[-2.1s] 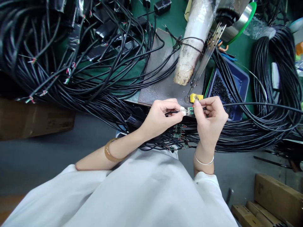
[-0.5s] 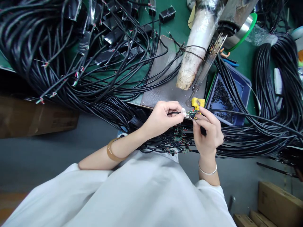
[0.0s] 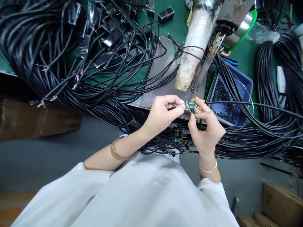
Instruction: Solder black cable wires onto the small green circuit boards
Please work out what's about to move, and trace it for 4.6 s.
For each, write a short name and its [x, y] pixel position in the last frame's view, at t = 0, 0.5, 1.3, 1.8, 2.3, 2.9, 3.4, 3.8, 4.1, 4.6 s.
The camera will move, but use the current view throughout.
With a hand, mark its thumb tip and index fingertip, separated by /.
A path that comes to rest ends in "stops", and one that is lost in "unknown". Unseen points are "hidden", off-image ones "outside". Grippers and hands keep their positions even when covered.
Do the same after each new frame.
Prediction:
small green circuit board on a long black cable: [191, 106] [193, 104] [191, 107] [192, 113] [190, 113] stops
left hand: [185, 108]/[183, 110] [186, 105]/[184, 108] [185, 109]/[183, 111] [185, 117]/[183, 119] [184, 118]/[181, 120] [183, 113]/[181, 116] [183, 117]/[182, 120] [183, 116]/[182, 119] [184, 118]/[181, 120] [183, 115]/[181, 116]
right hand: [191, 117]/[192, 119] [192, 114]/[193, 117] [193, 115]/[194, 117] [191, 120]/[189, 118] [188, 119]/[188, 118] [190, 119]/[191, 118] [193, 120]/[191, 119] [189, 119]/[187, 117] [187, 118]/[186, 118] unknown

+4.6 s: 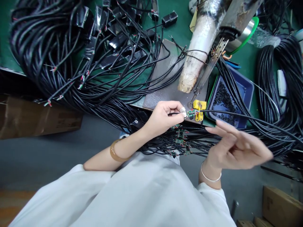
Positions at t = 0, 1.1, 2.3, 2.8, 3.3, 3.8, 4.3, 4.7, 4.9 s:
small green circuit board on a long black cable: [191, 114] [195, 106] [194, 108] [193, 107] [194, 107] [194, 107] [193, 114] hidden hidden
short black cable with rectangular connector: [156, 118] [158, 112] [157, 113] [157, 113] [157, 111] [157, 112] [157, 116] hidden hidden
left hand: [185, 117]/[183, 118] [186, 106]/[185, 111] [185, 110]/[185, 114] [187, 108]/[183, 113] [186, 107]/[185, 111] [186, 108]/[184, 112] [185, 118]/[185, 122] [78, 54]/[82, 57] [74, 60]/[67, 61]

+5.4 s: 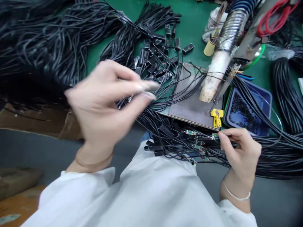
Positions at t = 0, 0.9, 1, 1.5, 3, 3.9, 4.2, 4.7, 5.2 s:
small green circuit board on a long black cable: [215, 136] [214, 127] [214, 127] [213, 126] [213, 117] [213, 115] [213, 116] [211, 115] [213, 123]
short black cable with rectangular connector: [130, 98] [178, 123] [178, 123] [178, 123] [177, 121] [178, 119] [177, 120] stops
left hand: [156, 95]/[160, 88] [204, 123]/[207, 125] [206, 123]/[207, 126] [208, 125]/[207, 121] [206, 118]/[204, 121] [206, 115]/[206, 118] [206, 116]/[205, 119] [205, 115]/[205, 119] [206, 125]/[205, 126]
right hand: [218, 136]/[221, 136] [217, 122]/[219, 125] [217, 122]/[219, 125] [217, 121]/[218, 124] [218, 130]/[222, 125] [211, 124]/[214, 125] [212, 123]/[214, 124] [210, 124]/[212, 126] [220, 125]/[219, 123]

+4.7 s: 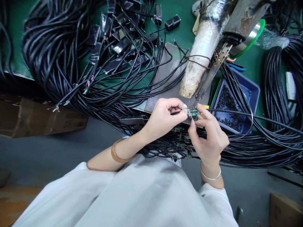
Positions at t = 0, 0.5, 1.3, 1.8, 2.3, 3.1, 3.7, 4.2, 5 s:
small green circuit board on a long black cable: [194, 113] [194, 123] [190, 120] [193, 117] [195, 113] stops
left hand: [187, 113]/[186, 116] [187, 125]/[185, 126] [182, 120]/[184, 124] [187, 118]/[187, 119] [190, 116]/[188, 121] [189, 114]/[187, 119] [189, 115]/[187, 119] [190, 114]/[189, 119] [189, 116]/[186, 124]
right hand: [192, 122]/[193, 126] [202, 125]/[200, 122] [217, 135]/[222, 132] [194, 124]/[195, 125] [197, 122]/[198, 124] [195, 122]/[196, 126] [194, 122]/[195, 124] [194, 121]/[197, 124] [195, 121]/[197, 125]

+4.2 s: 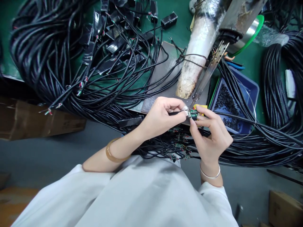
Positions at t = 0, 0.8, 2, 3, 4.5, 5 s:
small green circuit board on a long black cable: [193, 114] [193, 116] [193, 119] [192, 128] [195, 127] [194, 125]
short black cable with rectangular connector: [150, 118] [149, 119] [150, 121] [153, 129] [155, 126] [153, 125]
left hand: [187, 115]/[186, 120] [187, 117]/[184, 125] [188, 119]/[182, 125] [189, 129]/[184, 131] [191, 129]/[186, 130] [191, 126]/[184, 129]
right hand: [192, 122]/[195, 125] [193, 122]/[195, 126] [190, 126]/[193, 131] [212, 127]/[211, 126] [232, 110]/[230, 109] [229, 113]/[228, 113]

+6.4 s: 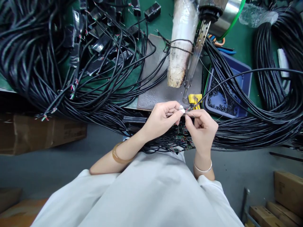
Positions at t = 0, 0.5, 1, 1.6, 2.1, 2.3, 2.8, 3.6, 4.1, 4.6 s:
small green circuit board on a long black cable: [188, 110] [187, 109] [187, 110] [188, 113] [187, 113] [187, 108] [188, 102] [188, 107] [187, 110] [186, 104]
left hand: [185, 111]/[181, 117] [185, 111]/[181, 116] [184, 113]/[182, 117] [185, 118]/[181, 119] [185, 112]/[178, 118] [185, 108]/[179, 113] [184, 101]/[181, 102] [184, 107]/[181, 112] [176, 114]/[179, 115] [183, 106]/[178, 109]
right hand: [187, 116]/[186, 116] [193, 117]/[195, 114] [188, 115]/[187, 113] [187, 116]/[187, 119] unknown

